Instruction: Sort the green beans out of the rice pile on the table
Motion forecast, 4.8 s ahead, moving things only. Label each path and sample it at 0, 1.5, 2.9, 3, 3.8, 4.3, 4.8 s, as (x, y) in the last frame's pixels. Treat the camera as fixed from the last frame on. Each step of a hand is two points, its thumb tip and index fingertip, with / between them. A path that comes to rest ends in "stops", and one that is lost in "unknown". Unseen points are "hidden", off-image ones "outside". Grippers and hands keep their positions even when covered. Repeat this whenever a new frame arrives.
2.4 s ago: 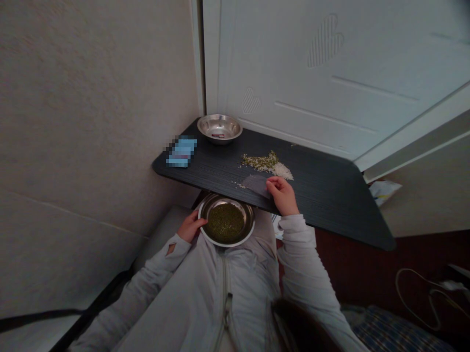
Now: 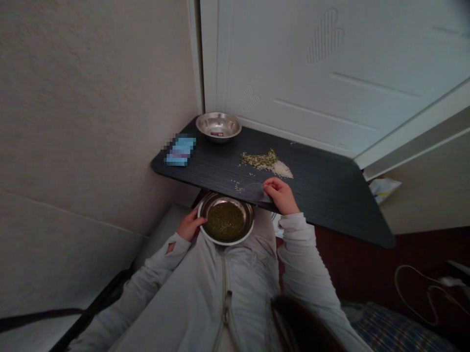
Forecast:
clear plastic protractor scraper: (256, 192) (255, 186) (241, 192) (241, 191) (260, 178) (250, 179) (238, 180)
right hand: (265, 187)/(264, 188) (266, 184)/(265, 183) (252, 190)/(251, 187) (252, 190)/(251, 187) (272, 182)/(266, 176) (265, 185)/(257, 181) (251, 190)/(243, 185)

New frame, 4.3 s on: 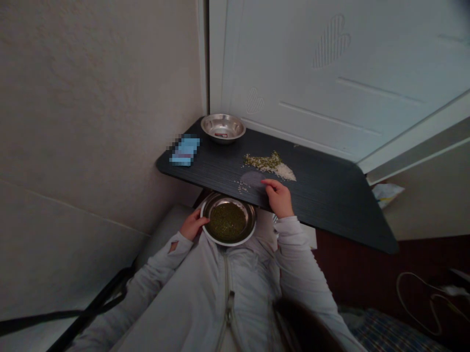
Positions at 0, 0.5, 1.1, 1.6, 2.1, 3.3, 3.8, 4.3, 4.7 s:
clear plastic protractor scraper: (253, 181) (242, 181) (249, 184) (271, 183) (283, 180) (257, 154) (251, 156) stops
right hand: (269, 187)/(260, 183) (254, 191)/(247, 186) (258, 193)/(251, 188) (281, 190)/(277, 186) (292, 186)/(289, 182) (263, 155)/(259, 149) (259, 157)/(255, 151) (256, 162)/(252, 157) (260, 161)/(256, 155)

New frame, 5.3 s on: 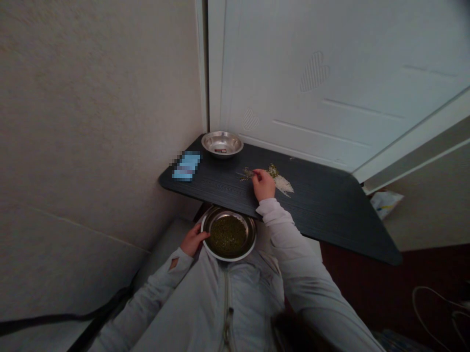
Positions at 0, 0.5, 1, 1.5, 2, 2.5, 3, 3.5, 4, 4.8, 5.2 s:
clear plastic protractor scraper: (248, 174) (243, 175) (240, 184) (239, 187) (243, 186) (245, 188) (243, 189) (241, 191) (235, 194) (233, 201) (266, 184)
right hand: (256, 176)/(252, 171) (252, 180)/(248, 175) (250, 189)/(245, 185) (250, 189)/(246, 186) (253, 185)/(251, 182) (255, 186)/(253, 183) (253, 188)/(251, 184) (252, 189)/(249, 186) (246, 194)/(243, 191) (243, 200)/(241, 199) (275, 185)/(274, 184)

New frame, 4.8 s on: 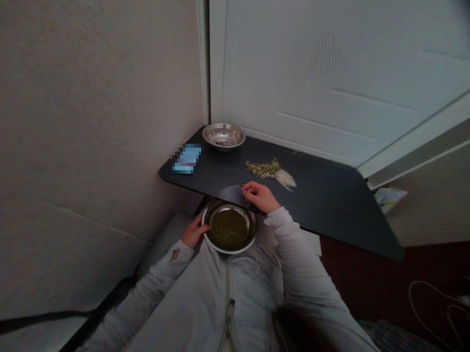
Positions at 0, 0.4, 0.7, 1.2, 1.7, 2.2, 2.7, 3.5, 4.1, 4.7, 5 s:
clear plastic protractor scraper: (234, 195) (268, 178) (263, 185) (261, 188) (258, 187) (257, 189) (258, 189) (251, 190) (249, 187) (242, 198) (253, 186)
right hand: (244, 194)/(242, 193) (277, 179)/(277, 178) (274, 185)/(272, 183) (273, 187)/(270, 185) (270, 188)/(267, 186) (268, 188)/(265, 186) (268, 188)/(266, 186) (262, 190)/(261, 188) (259, 188)/(257, 186) (253, 196)/(251, 195) (263, 187)/(261, 185)

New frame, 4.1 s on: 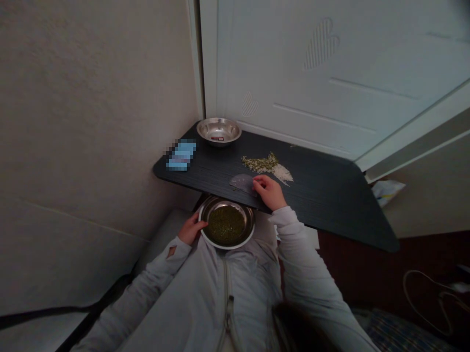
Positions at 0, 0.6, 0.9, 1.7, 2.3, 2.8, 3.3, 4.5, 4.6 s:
clear plastic protractor scraper: (244, 183) (237, 194) (248, 181) (248, 182) (245, 184) (244, 185) (248, 186) (242, 190) (241, 191)
right hand: (254, 183)/(252, 181) (248, 192)/(246, 190) (258, 182)/(256, 180) (259, 181)/(257, 180) (257, 183)/(255, 181) (257, 184)/(254, 181) (259, 184)/(257, 183) (254, 187)/(251, 187) (253, 188)/(250, 187)

